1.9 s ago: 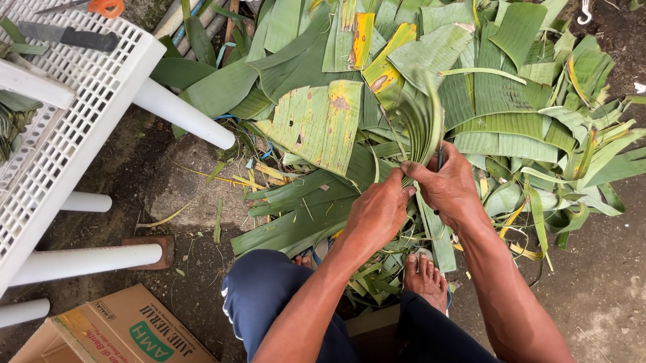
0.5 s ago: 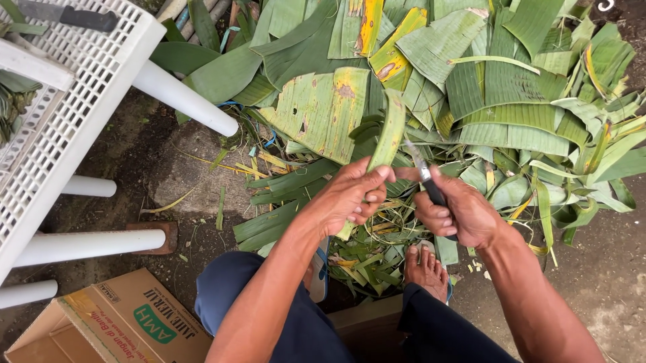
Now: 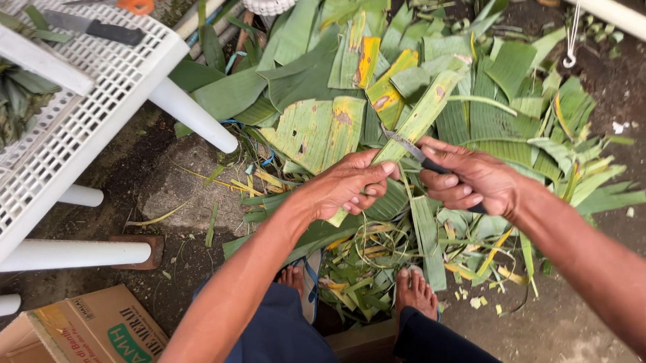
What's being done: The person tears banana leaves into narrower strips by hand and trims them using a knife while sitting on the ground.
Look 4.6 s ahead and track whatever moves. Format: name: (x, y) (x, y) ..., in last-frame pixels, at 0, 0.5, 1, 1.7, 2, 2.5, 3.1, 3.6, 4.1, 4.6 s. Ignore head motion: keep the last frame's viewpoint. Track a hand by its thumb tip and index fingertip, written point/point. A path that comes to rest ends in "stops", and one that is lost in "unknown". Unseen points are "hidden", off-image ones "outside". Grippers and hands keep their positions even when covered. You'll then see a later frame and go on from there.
small black-handled knife: (428, 163) (402, 139) (406, 140) (404, 147) (407, 146) (405, 147) (390, 145) (395, 147) (401, 149) (397, 156)
bundle of narrow banana leaf strips: (400, 143) (370, 122) (371, 125) (377, 127) (381, 121) (378, 122) (382, 115) (349, 211) (349, 223) (331, 236)
left hand: (393, 165)/(399, 168) (369, 140)/(378, 152) (371, 137)/(380, 155) (370, 149)/(384, 153) (371, 148)/(383, 153) (370, 147)/(381, 154) (339, 113)/(382, 156) (378, 147)/(382, 158) (383, 159)/(387, 168) (377, 175)/(369, 162)
right hand: (434, 153)/(410, 139) (403, 127)/(381, 113) (404, 132)/(391, 121) (403, 137)/(385, 119) (405, 137)/(386, 120) (403, 138)/(384, 123) (398, 148)/(375, 130) (405, 155)/(370, 123) (407, 162)/(413, 162) (402, 169)/(401, 174)

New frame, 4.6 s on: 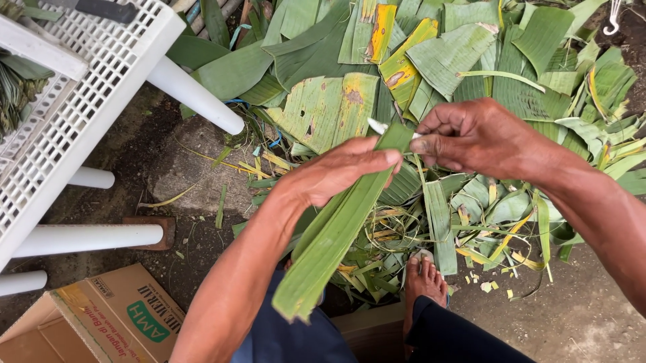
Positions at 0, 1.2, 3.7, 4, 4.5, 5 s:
small black-handled knife: (416, 136) (383, 139) (453, 146) (431, 150) (419, 158) (447, 139)
bundle of narrow banana leaf strips: (343, 222) (366, 171) (433, 185) (410, 187) (401, 194) (397, 126)
left hand: (394, 158)/(384, 142) (361, 105)/(365, 101) (50, 83)/(60, 64) (388, 137)/(387, 124) (401, 128)/(407, 118) (400, 135)/(399, 119)
right hand: (422, 150)/(420, 155) (361, 148)/(372, 153) (425, 159)/(429, 155) (399, 163)/(412, 165) (399, 174)/(409, 179) (459, 149)/(445, 186)

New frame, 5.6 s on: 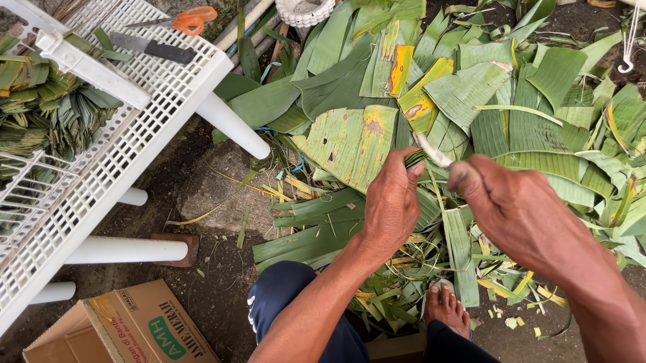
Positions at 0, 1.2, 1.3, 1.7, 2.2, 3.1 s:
small black-handled knife: (444, 163) (494, 164) (505, 154) (455, 183) (431, 197) (462, 175)
bundle of narrow banana leaf strips: (414, 158) (442, 168) (425, 144) (389, 150) (373, 126) (415, 145)
left hand: (417, 168)/(414, 155) (427, 174)/(435, 149) (421, 172)/(418, 153) (382, 140)/(403, 130) (390, 141)/(402, 134) (415, 156)/(430, 152)
right hand: (457, 175)/(457, 195) (463, 177)/(462, 182) (471, 166)/(467, 171) (426, 185)/(423, 193) (404, 195)/(403, 198) (465, 167)/(431, 146)

